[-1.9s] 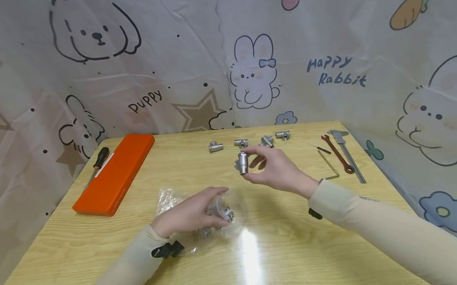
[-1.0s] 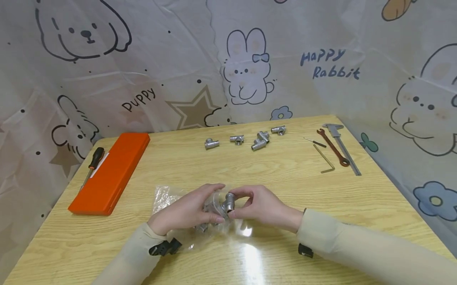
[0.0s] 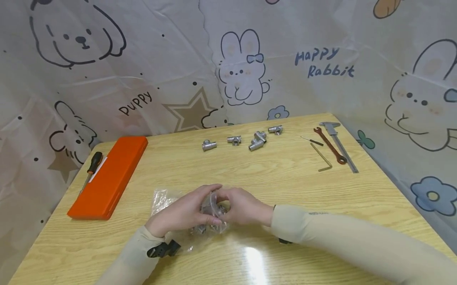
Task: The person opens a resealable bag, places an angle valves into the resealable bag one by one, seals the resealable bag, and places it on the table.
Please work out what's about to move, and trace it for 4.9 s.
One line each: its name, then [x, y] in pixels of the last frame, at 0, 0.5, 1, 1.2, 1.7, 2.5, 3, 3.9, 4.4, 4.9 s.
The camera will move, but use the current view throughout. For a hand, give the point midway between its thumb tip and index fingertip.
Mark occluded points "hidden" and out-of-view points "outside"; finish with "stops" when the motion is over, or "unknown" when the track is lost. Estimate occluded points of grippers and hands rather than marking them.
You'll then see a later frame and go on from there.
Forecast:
chrome angle valve: [209, 146] [209, 146] [209, 146] [202, 146] [209, 150] [222, 158] [240, 203] [217, 208] hidden hidden
left hand: [221, 201] [220, 201] [218, 209] [219, 211] [220, 212] [217, 210] [217, 208] stops
right hand: [213, 209] [226, 175] [209, 148] [206, 150] [204, 150] [224, 161] [241, 202] [208, 212] [240, 192] [262, 152]

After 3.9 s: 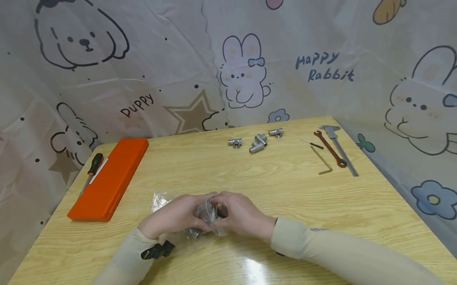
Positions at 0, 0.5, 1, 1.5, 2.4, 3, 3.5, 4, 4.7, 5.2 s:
chrome angle valve: [235, 142] [235, 142] [235, 142] [235, 142] [233, 143] [232, 152] [246, 204] [218, 211] hidden hidden
right hand: [210, 214] [242, 194] [263, 155] [243, 137] [233, 142] [233, 154] [246, 203] [216, 213] [239, 178] [257, 147]

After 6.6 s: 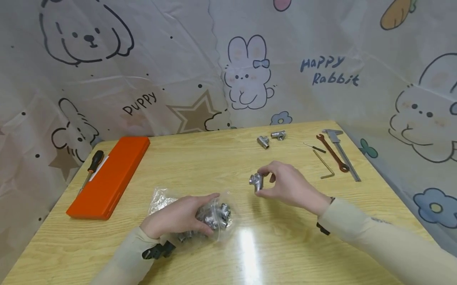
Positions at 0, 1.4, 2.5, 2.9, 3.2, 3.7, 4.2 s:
chrome angle valve: [256, 182] [221, 212] hidden hidden hidden hidden hidden
chrome angle valve: [264, 142] [264, 142] hidden hidden [262, 140] [249, 194] [218, 215]
right hand: [256, 183] [220, 212] [260, 142] [263, 142] [264, 145] [250, 194] [221, 214]

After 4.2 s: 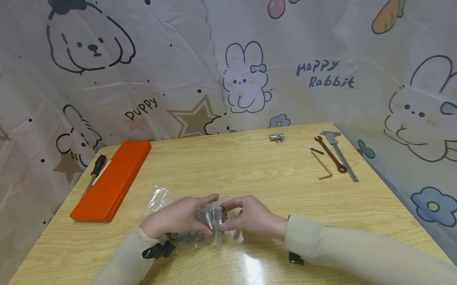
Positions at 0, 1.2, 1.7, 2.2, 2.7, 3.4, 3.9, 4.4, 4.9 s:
chrome angle valve: [276, 138] [276, 138] [276, 138] hidden hidden [251, 184] [216, 215] [216, 215] hidden
right hand: [220, 215] [253, 168] [282, 136] [269, 135] [273, 137] [251, 185] [219, 214] [211, 221] [234, 228]

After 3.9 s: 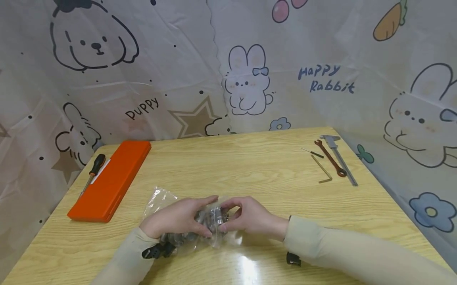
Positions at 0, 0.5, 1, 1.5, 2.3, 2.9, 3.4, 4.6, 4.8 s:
clear resealable plastic bag: [189, 221] [188, 222] [190, 222] [189, 223] [195, 225] [211, 214] [247, 182] [246, 189] [246, 189]
left hand: [216, 212] [214, 214] [217, 214] [217, 214] [232, 201] [218, 171] [210, 152] [212, 161] [212, 162]
right hand: [220, 216] [212, 223] [235, 230] [221, 240] [228, 245] [256, 208] [278, 147] [274, 156] [276, 155]

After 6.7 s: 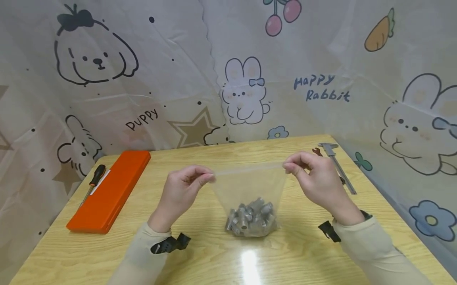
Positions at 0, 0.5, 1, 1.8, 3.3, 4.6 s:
right hand: [284, 166] [260, 161] [224, 177] [231, 176] [243, 174] [268, 170]

